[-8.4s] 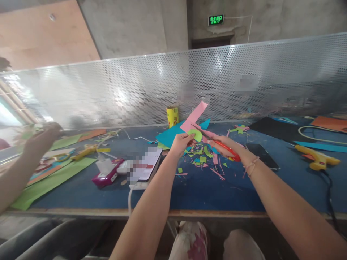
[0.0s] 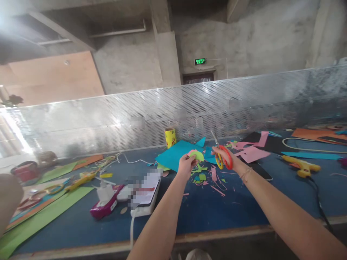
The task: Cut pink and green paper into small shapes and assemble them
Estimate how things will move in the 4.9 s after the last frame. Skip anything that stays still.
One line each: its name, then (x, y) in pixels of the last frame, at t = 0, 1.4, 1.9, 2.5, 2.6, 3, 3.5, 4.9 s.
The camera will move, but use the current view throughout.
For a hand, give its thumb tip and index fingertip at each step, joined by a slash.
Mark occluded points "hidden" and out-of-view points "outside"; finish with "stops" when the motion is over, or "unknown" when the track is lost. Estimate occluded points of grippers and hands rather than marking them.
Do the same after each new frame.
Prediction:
red and yellow scissors: (220, 152) (215, 152) (216, 151) (216, 151) (216, 151) (206, 159) (207, 162) (214, 159)
green paper cutout: (197, 155) (200, 153) (200, 152) (200, 152) (199, 152) (186, 146) (190, 147) (196, 153)
left hand: (197, 154)/(193, 156) (202, 155)/(200, 155) (202, 154)/(200, 157) (203, 155)/(200, 154) (202, 154)/(199, 154) (188, 148)/(186, 150) (193, 149)/(190, 149) (197, 156)/(195, 156)
right hand: (213, 149)/(215, 151) (205, 155)/(211, 152) (205, 154)/(211, 151) (205, 153)/(211, 151) (205, 153)/(211, 151) (198, 161)/(203, 162) (198, 160)/(201, 164) (207, 163)/(213, 164)

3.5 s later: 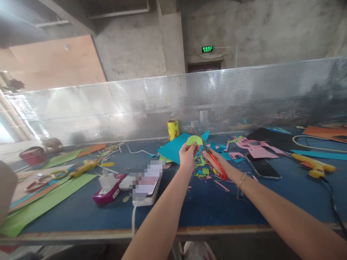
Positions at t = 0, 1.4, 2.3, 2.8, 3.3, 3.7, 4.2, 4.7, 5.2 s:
red and yellow scissors: (211, 156) (219, 154) (220, 155) (219, 155) (218, 154) (219, 156) (219, 156) (221, 156) (223, 157)
green paper cutout: (195, 140) (200, 146) (200, 148) (201, 150) (201, 151) (202, 152) (203, 152) (202, 153) (204, 156)
left hand: (197, 142)/(195, 142) (202, 149)/(199, 150) (202, 151)/(198, 152) (201, 154)/(199, 154) (202, 155)/(199, 154) (203, 156)/(200, 155) (203, 157)/(200, 156) (203, 157)/(200, 156) (204, 160)/(201, 158)
right hand: (203, 154)/(205, 158) (212, 157)/(218, 158) (212, 157)/(219, 159) (211, 158)/(219, 162) (213, 157)/(218, 161) (212, 160)/(219, 163) (213, 160)/(220, 163) (213, 161)/(221, 164) (217, 164)/(220, 165)

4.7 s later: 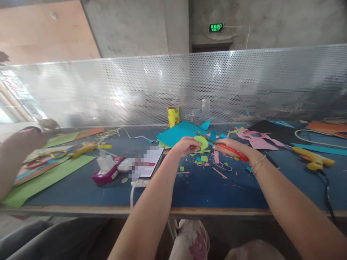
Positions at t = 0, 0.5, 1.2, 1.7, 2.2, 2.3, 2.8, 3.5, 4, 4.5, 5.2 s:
red and yellow scissors: (221, 145) (223, 146) (223, 146) (217, 138) (219, 136) (219, 136) (220, 137) (220, 136) (221, 134) (219, 137) (232, 131)
green paper cutout: (202, 141) (203, 144) (204, 146) (205, 138) (206, 139) (207, 139) (208, 140) (208, 138) (209, 139) (205, 138) (217, 132)
small pink paper cutout: hidden hidden hidden (215, 142) (215, 141) (216, 141) (217, 141) (218, 140) (219, 139) (216, 141) (202, 140)
left hand: (202, 145)/(200, 144) (203, 148)/(200, 146) (203, 149)/(201, 148) (207, 141)/(206, 140) (204, 138)/(204, 140) (204, 139)/(201, 139) (204, 141)/(199, 141) (207, 138)/(201, 138) (212, 141)/(207, 143) (210, 141)/(205, 141) (200, 144)/(200, 141)
right hand: (212, 150)/(220, 152) (216, 152)/(219, 154) (217, 149)/(222, 151) (208, 142)/(211, 138) (210, 140)/(214, 137) (210, 142)/(214, 137) (214, 142)/(214, 137) (213, 140)/(214, 136) (214, 139)/(214, 133) (209, 140)/(211, 135) (223, 135)/(226, 129)

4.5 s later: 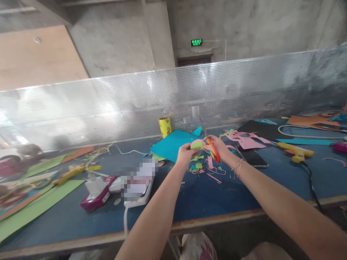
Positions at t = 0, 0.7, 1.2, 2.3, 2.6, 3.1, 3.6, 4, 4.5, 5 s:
red and yellow scissors: (210, 142) (221, 135) (210, 144) (202, 149) (202, 149) stops
green paper cutout: (197, 144) (208, 137) (197, 147) (184, 137) stops
small pink paper cutout: (206, 147) (194, 148) (195, 162) stops
left hand: (202, 148)/(197, 148) (193, 151)/(192, 148) (199, 151)/(198, 151) (188, 139)/(185, 141) stops
right hand: (200, 146)/(202, 141) (214, 139)/(215, 134) (203, 148)/(204, 143) (194, 149)/(196, 153) (194, 148)/(198, 152) (194, 149)/(198, 154) stops

